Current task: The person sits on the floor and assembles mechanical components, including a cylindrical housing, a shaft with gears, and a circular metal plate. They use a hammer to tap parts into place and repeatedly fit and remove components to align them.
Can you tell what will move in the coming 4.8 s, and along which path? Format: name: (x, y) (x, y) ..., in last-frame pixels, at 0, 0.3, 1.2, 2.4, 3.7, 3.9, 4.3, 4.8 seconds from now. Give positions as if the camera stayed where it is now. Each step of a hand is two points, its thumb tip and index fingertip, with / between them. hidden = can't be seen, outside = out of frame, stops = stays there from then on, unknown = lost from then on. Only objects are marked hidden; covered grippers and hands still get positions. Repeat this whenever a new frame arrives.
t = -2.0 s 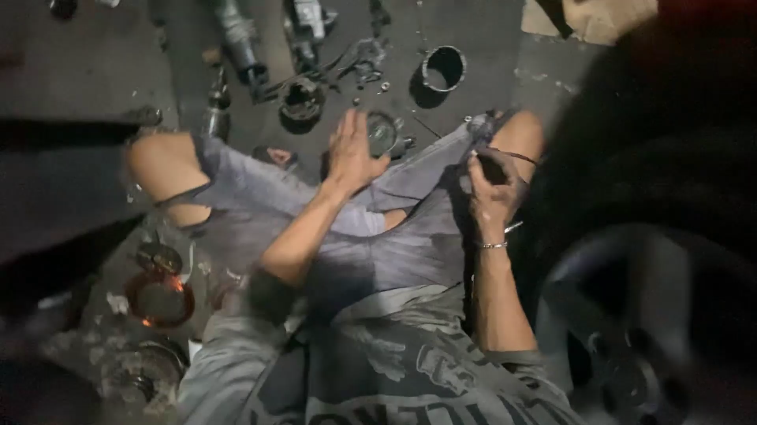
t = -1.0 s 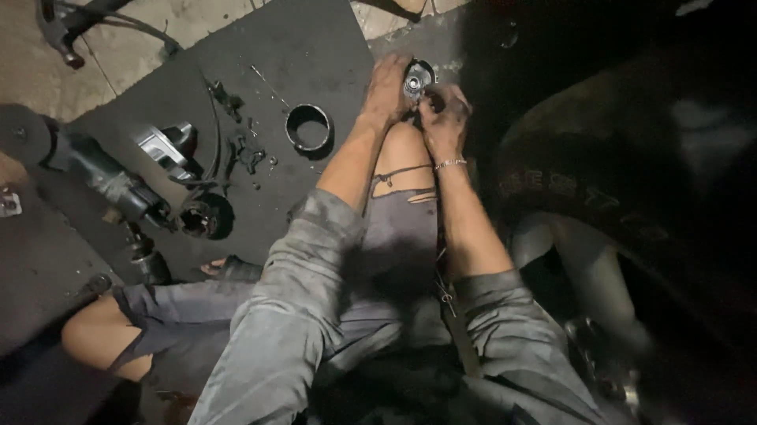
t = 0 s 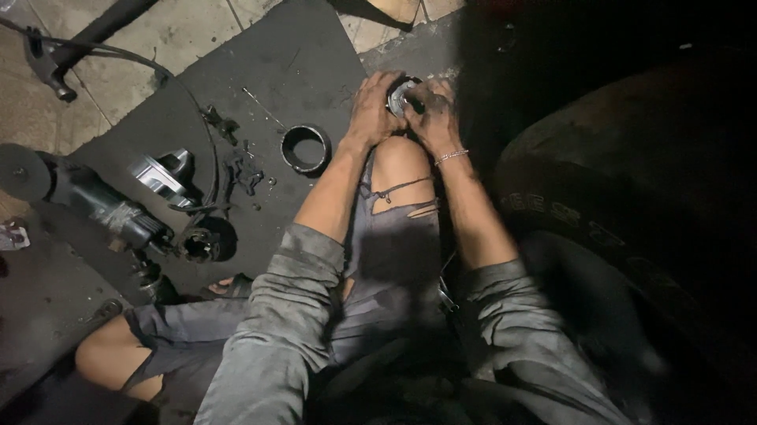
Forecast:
round metal motor end cap: (403, 97) (410, 97) (419, 105) (409, 105) (404, 96) stops
claw hammer: hidden hidden hidden (476, 210) (424, 129) (425, 129) (427, 125) (426, 121)
left hand: (402, 120)/(404, 73) (409, 122)/(402, 70) (413, 100)/(409, 99) (405, 118)/(402, 84) (404, 121)/(397, 69) (400, 118)/(398, 69) (408, 125)/(398, 70) (400, 112)/(397, 70)
right hand: (408, 101)/(407, 91) (418, 121)/(431, 101) (450, 284)/(453, 265) (474, 246)/(493, 244) (433, 161)/(437, 149) (433, 161)/(439, 146) (436, 157)/(443, 141) (435, 152)/(442, 134)

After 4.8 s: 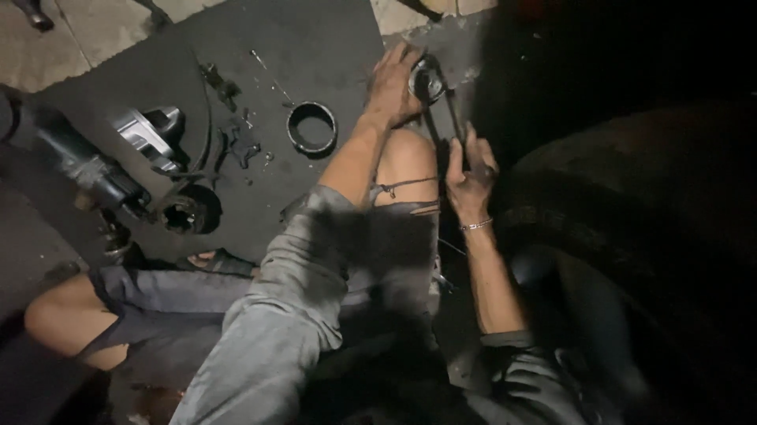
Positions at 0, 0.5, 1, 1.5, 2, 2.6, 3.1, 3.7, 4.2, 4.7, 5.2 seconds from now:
round metal motor end cap: (427, 79) (428, 80) (425, 79) (427, 81) (428, 81) (429, 78) (428, 79) (431, 77) (407, 80) (327, 392) (346, 278)
claw hammer: (453, 109) (453, 111) (451, 115) (450, 113) (454, 111) (445, 117) (444, 117) (447, 123) (454, 175) hidden hidden
small brass bushing: hidden hidden hidden hidden hidden hidden hidden hidden (407, 83) (326, 392) (347, 277)
left hand: (419, 95)/(424, 50) (419, 101)/(424, 51) (422, 107)/(424, 49) (417, 109)/(420, 52) (420, 110)/(421, 53) (420, 108)/(423, 51) (421, 108)/(420, 51) (423, 108)/(424, 49) (421, 118)/(395, 44) outside/(303, 358) (271, 320)/(234, 276)
right hand: (457, 143)/(466, 125) (457, 147)/(466, 131) (455, 146)/(462, 130) (453, 145)/(463, 131) (456, 150)/(469, 137) (450, 146)/(455, 137) (450, 143)/(456, 137) (449, 147)/(459, 137) (449, 209)/(459, 200) (452, 253)/(458, 229) (375, 265)/(327, 274)

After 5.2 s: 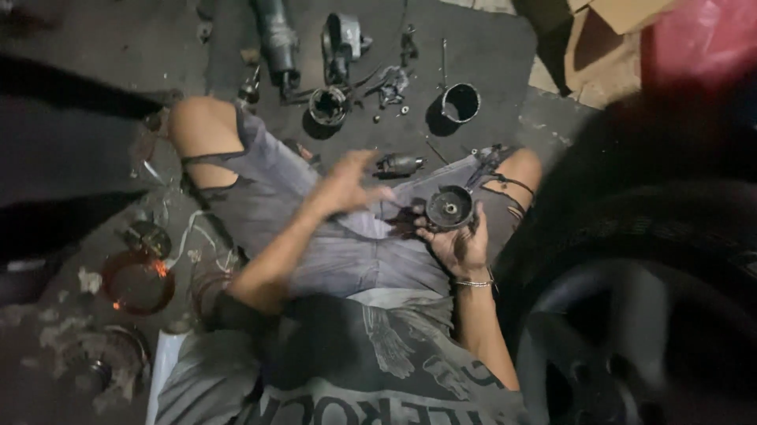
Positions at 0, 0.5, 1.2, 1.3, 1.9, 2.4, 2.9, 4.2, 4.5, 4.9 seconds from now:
round metal motor end cap: (450, 208) (442, 193) (417, 192) (410, 190) (413, 206) (432, 223) (440, 225) (446, 244) (445, 245) (422, 242)
armature shaft with pinion gear: (248, 89) (248, 89) (254, 95) (250, 94) (311, 139) (355, 181) (358, 199) (366, 215) (372, 215) (367, 210)
small brass bushing: (450, 208) (442, 194) (419, 193) (412, 191) (412, 206) hidden hidden hidden hidden hidden
left hand: (392, 197)/(373, 156) (378, 204)/(370, 194) (268, 129)/(248, 108) (267, 123)/(243, 102) (324, 161)/(320, 127) (393, 207)/(370, 163) (404, 225)/(375, 180) (402, 262)/(378, 204) (402, 259)/(365, 181) (404, 242)/(407, 189)
right hand: (482, 206)/(434, 199) (472, 187)/(438, 180) (444, 179)/(408, 178) (441, 180)/(404, 176) (449, 230)/(428, 174) (439, 266)/(454, 189) (432, 277)/(470, 198) (463, 264)/(446, 239) (443, 296)/(476, 219) (445, 223)/(408, 219)

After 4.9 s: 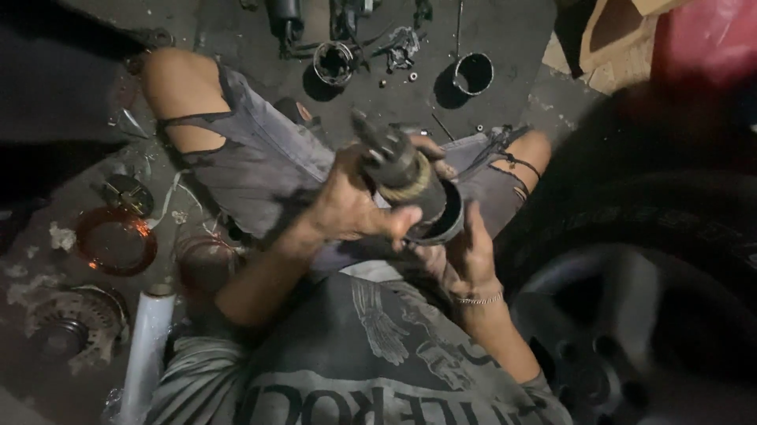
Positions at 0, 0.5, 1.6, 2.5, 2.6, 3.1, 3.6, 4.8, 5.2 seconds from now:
round metal motor end cap: (438, 215) (423, 223) (449, 210) (441, 218) (442, 226) (437, 205) (469, 200) (421, 179) (416, 170)
armature shaft with pinion gear: (401, 174) (383, 169) (369, 166) (375, 171) (371, 178) (387, 162) hidden (386, 178) (375, 175)
left hand: (437, 212)/(441, 155) (430, 199)/(422, 165) (430, 178)/(414, 150) (428, 199)/(415, 168) (424, 210)/(415, 178) (420, 168)/(410, 143) (467, 158)/(472, 172) (412, 141)/(424, 150) (405, 132)/(418, 140)
right hand: (464, 196)/(423, 190) (437, 193)/(420, 203) (433, 260)/(477, 182) (408, 257)/(458, 178) (419, 261)/(455, 188) (416, 232)/(457, 175) (514, 216)/(510, 221) (491, 248)/(499, 234) (469, 236)/(470, 226)

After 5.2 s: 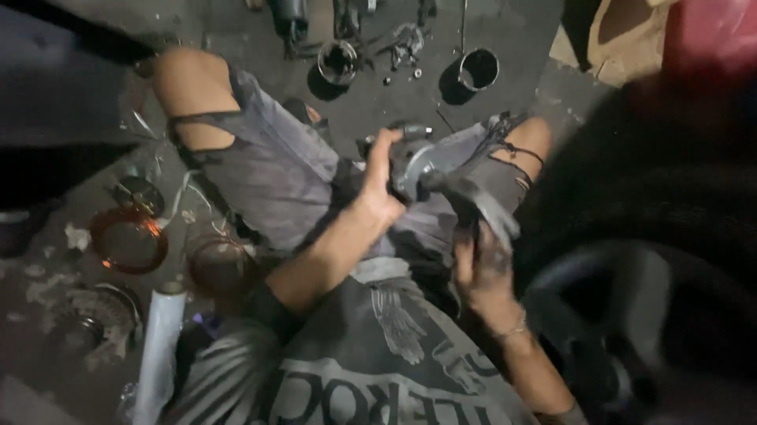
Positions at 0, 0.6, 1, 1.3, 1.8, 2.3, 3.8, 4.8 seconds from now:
round metal motor end cap: (414, 171) (438, 177) (490, 169) (495, 146) (438, 199) (438, 204) (404, 164) (410, 189)
claw hammer: (475, 215) (551, 211) hidden hidden hidden hidden hidden hidden
armature shaft with pinion gear: (373, 177) (401, 170) (437, 173) (457, 198) hidden hidden (407, 201) (414, 236)
left hand: (402, 133)/(415, 141) (397, 140)/(409, 155) (447, 160)/(445, 161) (444, 283)/(458, 197) (453, 234)/(466, 184) (453, 232)/(461, 183) (423, 167)/(421, 150) (433, 187)/(445, 174)
right hand: (467, 236)/(468, 227) (541, 212)/(531, 217) (468, 207)/(475, 192) (479, 189)/(458, 169) (403, 231)/(424, 186) (412, 241)/(424, 207) (390, 222)/(419, 188) (391, 233)/(398, 233)

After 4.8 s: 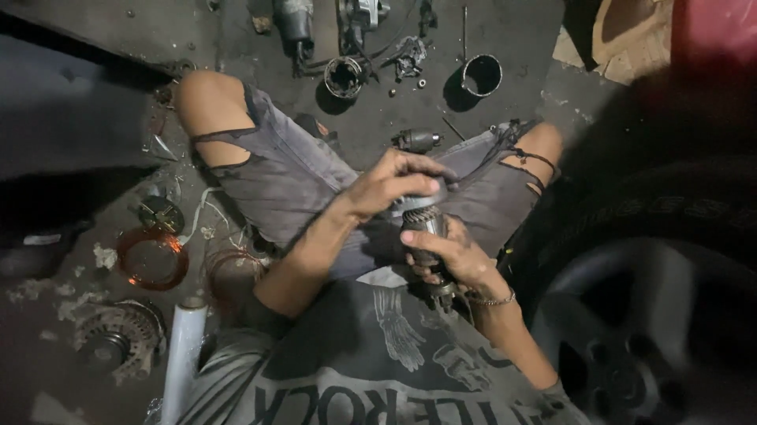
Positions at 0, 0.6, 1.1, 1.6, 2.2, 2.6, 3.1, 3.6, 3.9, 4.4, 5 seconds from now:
round metal motor end cap: (420, 194) (422, 200) (432, 182) (345, 144) (412, 170) (423, 186) (424, 187) (428, 185) (417, 193) (413, 160) (422, 176)
armature shaft with pinion gear: (427, 240) (428, 233) (432, 225) (424, 269) (428, 226) (430, 227) (431, 220) (437, 219) (420, 235) (423, 229) (428, 213)
left hand: (442, 191)/(455, 177) (441, 225)/(446, 194) (451, 205)/(462, 176) (339, 149)/(393, 125) (421, 138)/(445, 153) (444, 191)/(447, 172) (442, 206)/(442, 176) (457, 206)/(459, 168) (416, 202)/(435, 162) (425, 137)/(440, 131) (441, 194)/(444, 172)
right hand: (404, 237)/(411, 237) (406, 246)/(399, 223) (421, 236)/(433, 223) (438, 275)/(414, 278) (410, 231)/(419, 218) (405, 233)/(418, 225) (405, 220)/(409, 212) (426, 242)/(409, 221) (407, 241)/(404, 227) (401, 235)/(409, 232) (390, 220)/(403, 214)

